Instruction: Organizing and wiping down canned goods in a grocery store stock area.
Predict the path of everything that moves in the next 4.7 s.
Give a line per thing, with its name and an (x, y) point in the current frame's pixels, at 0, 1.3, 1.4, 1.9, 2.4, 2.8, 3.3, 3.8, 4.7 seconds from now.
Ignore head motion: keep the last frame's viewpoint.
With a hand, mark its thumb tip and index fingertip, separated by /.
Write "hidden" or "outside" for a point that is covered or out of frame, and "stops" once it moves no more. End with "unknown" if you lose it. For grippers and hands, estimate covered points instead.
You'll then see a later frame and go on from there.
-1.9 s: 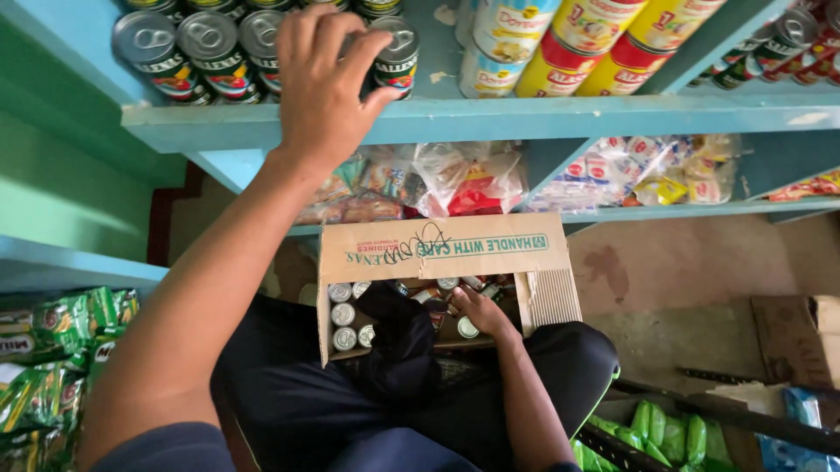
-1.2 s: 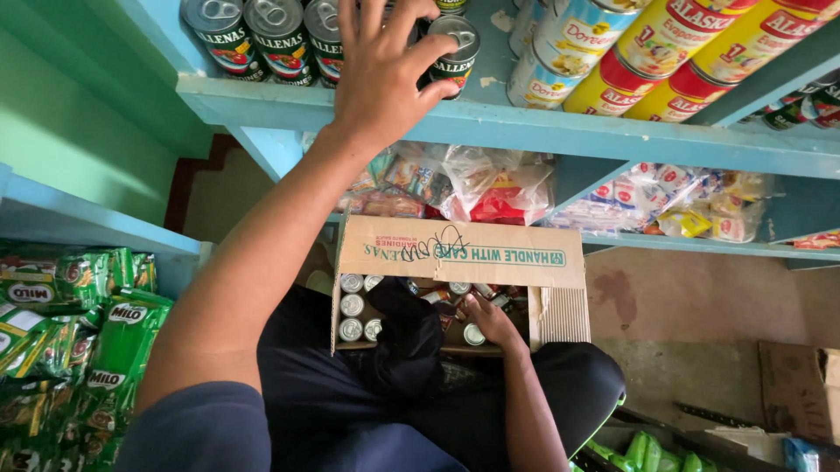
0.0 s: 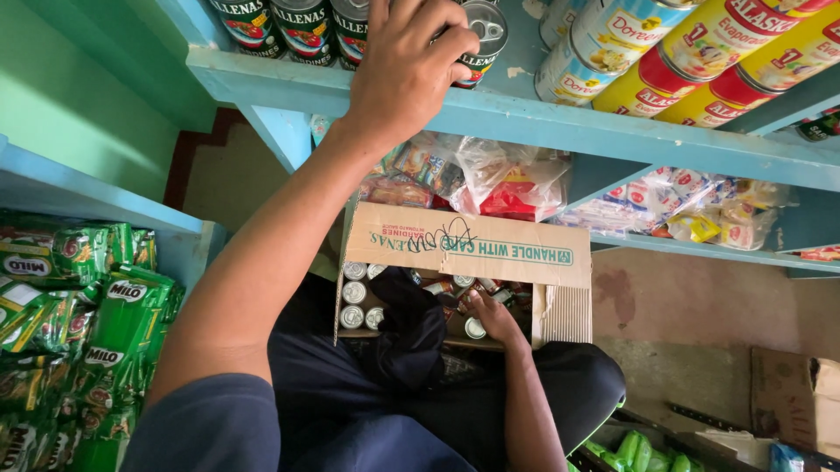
green sardine can: (476, 45) (473, 49) (469, 50) hidden hidden hidden hidden hidden (474, 103)
black cloth: (409, 324) (409, 324) (409, 324) (412, 317) (412, 326) (417, 323) (395, 306) (399, 311) (411, 317)
left hand: (464, 72)/(461, 54) (464, 67)/(473, 35) (457, 66)/(475, 39) (441, 356)/(437, 325) (396, 330)/(393, 326) (411, 339)/(402, 328) (419, 355)/(411, 354) (414, 353)/(407, 350) (401, 333)/(396, 322)
right hand: (472, 292)/(470, 296) (473, 288)/(469, 293) (469, 289)/(467, 296) (452, 339)/(451, 314) (472, 325)/(479, 315) (424, 292)/(430, 275) (405, 256)/(424, 241) (391, 261)/(406, 240) (414, 374)/(427, 336)

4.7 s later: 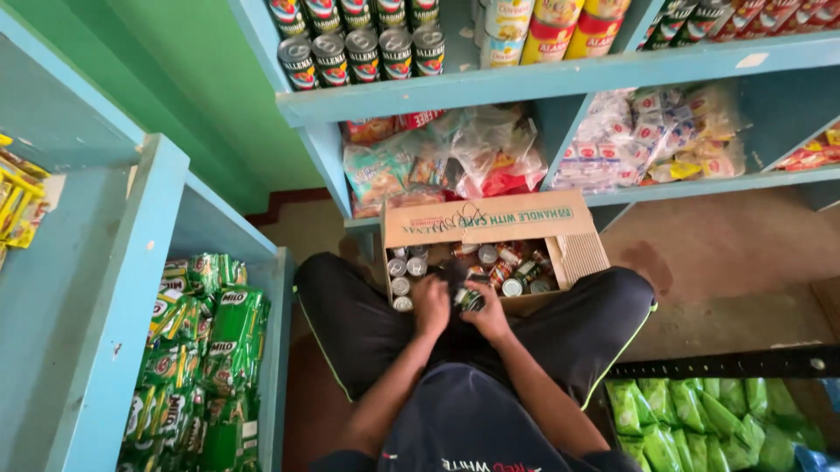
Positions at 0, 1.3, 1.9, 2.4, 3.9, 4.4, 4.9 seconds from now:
black cloth: (450, 278) (450, 270) (448, 273) (453, 273) (462, 271) (467, 271) (455, 281)
green sardine can: (469, 299) (476, 289) (474, 292) (478, 290) (489, 289) (492, 286) (491, 276)
left hand: (444, 282)/(438, 276) (460, 280)/(453, 270) (466, 287)/(459, 280) (466, 290)/(456, 270) (475, 294)/(466, 269) (476, 300)/(474, 277) (444, 265)/(441, 260)
right hand: (463, 316)/(466, 283) (472, 308)/(477, 279) (472, 310)/(478, 277) (468, 308)/(477, 276) (476, 299)/(486, 269) (480, 294)/(488, 266) (493, 275)/(495, 259)

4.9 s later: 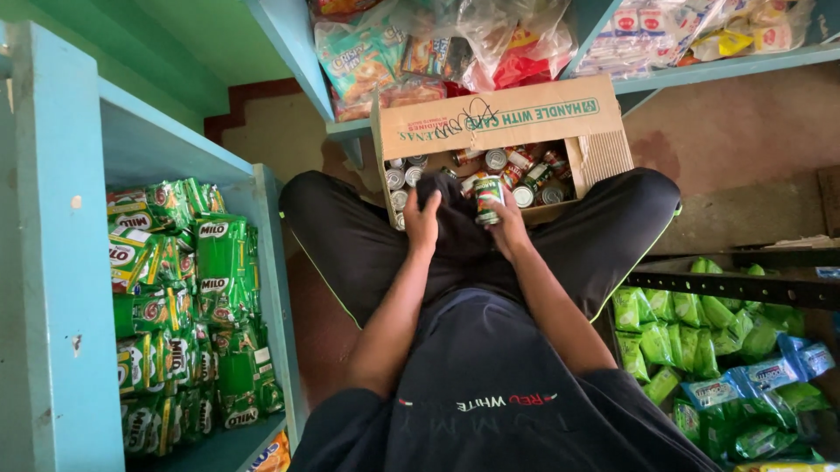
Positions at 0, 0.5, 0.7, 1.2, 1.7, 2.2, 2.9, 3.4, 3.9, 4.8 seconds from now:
black cloth: (449, 210) (458, 184) (454, 182) (444, 186) (457, 186) (466, 193) (468, 194) (458, 185) (456, 175) (456, 195)
green sardine can: (488, 201) (486, 217) (483, 212) (476, 209) (481, 219) (494, 214) (496, 213) (491, 205) (484, 208) (491, 206)
left hand: (437, 191)/(434, 186) (484, 197)/(475, 181) (474, 197)/(464, 181) (453, 203)/(446, 189) (472, 201)/(465, 187) (493, 224)/(491, 205) (492, 222)/(488, 201) (478, 202)/(468, 184) (471, 187)/(458, 173) (483, 218)/(472, 200)
right hand: (490, 200)/(492, 182) (493, 198)/(477, 193) (495, 197)/(475, 192) (489, 199)/(473, 197) (487, 199)/(470, 201) (503, 193)/(487, 188) (506, 188)/(482, 187) (500, 191)/(483, 188) (494, 197)/(476, 195) (500, 190)/(480, 191)

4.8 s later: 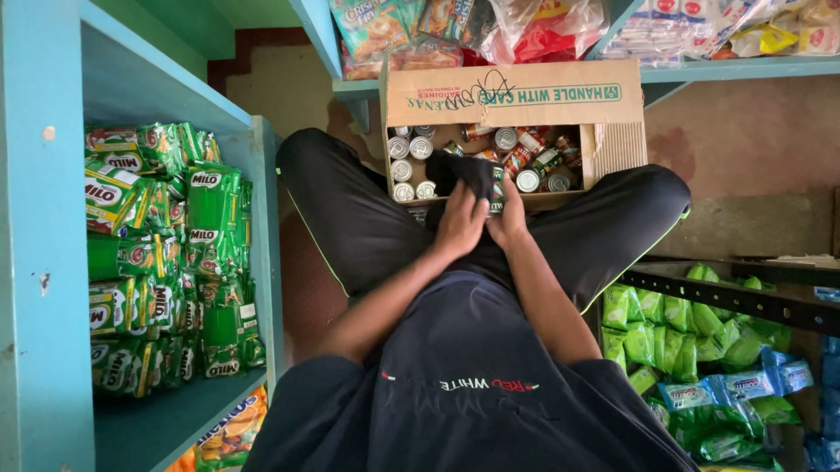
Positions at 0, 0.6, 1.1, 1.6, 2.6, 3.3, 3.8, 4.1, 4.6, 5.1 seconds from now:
black cloth: (461, 174) (460, 174) (456, 171) (455, 175) (446, 174) stops
left hand: (485, 202)/(476, 181) (481, 204)/(474, 186) (471, 191)/(462, 180) (471, 197)/(467, 180) (468, 194)/(461, 182) (475, 214)/(475, 202) (472, 188)/(467, 183) (466, 189)/(461, 181) (469, 205)/(466, 197) (472, 196)/(466, 187)

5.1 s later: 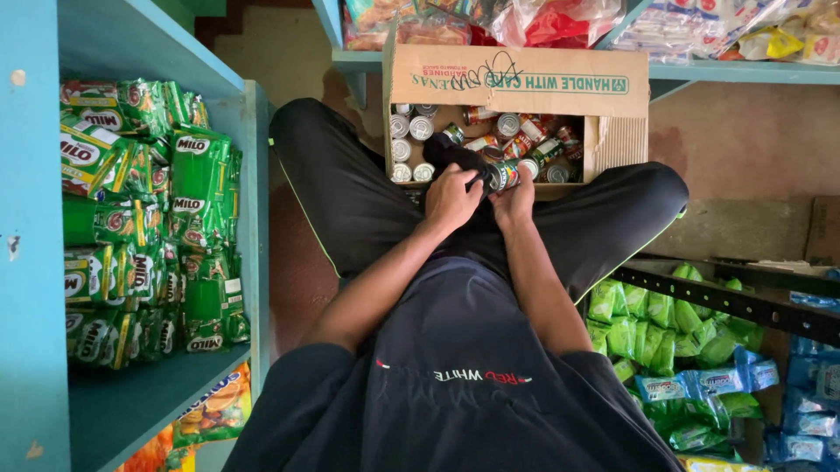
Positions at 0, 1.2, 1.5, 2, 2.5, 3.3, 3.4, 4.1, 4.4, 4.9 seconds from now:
black cloth: (455, 160) (462, 162) (461, 162) (448, 160) (453, 164) (445, 176) (446, 173) (446, 180) stops
green sardine can: (504, 174) (505, 174) (504, 174) (496, 172) (476, 189) (474, 192) (474, 192) (469, 200) stops
left hand: (482, 183)/(476, 173) (487, 193)/(486, 179) (486, 199)/(486, 184) (468, 192)/(461, 174) (467, 183)/(456, 166) (467, 196)/(456, 176) (469, 197)/(454, 178) (465, 206)/(452, 185) stops
right hand: (523, 162)/(507, 159) (520, 159)/(512, 159) (518, 160)/(505, 157) (513, 164)/(509, 163) (462, 205)/(465, 182) (462, 205)/(477, 174) (463, 205)/(476, 175) (461, 213)/(473, 179) stops

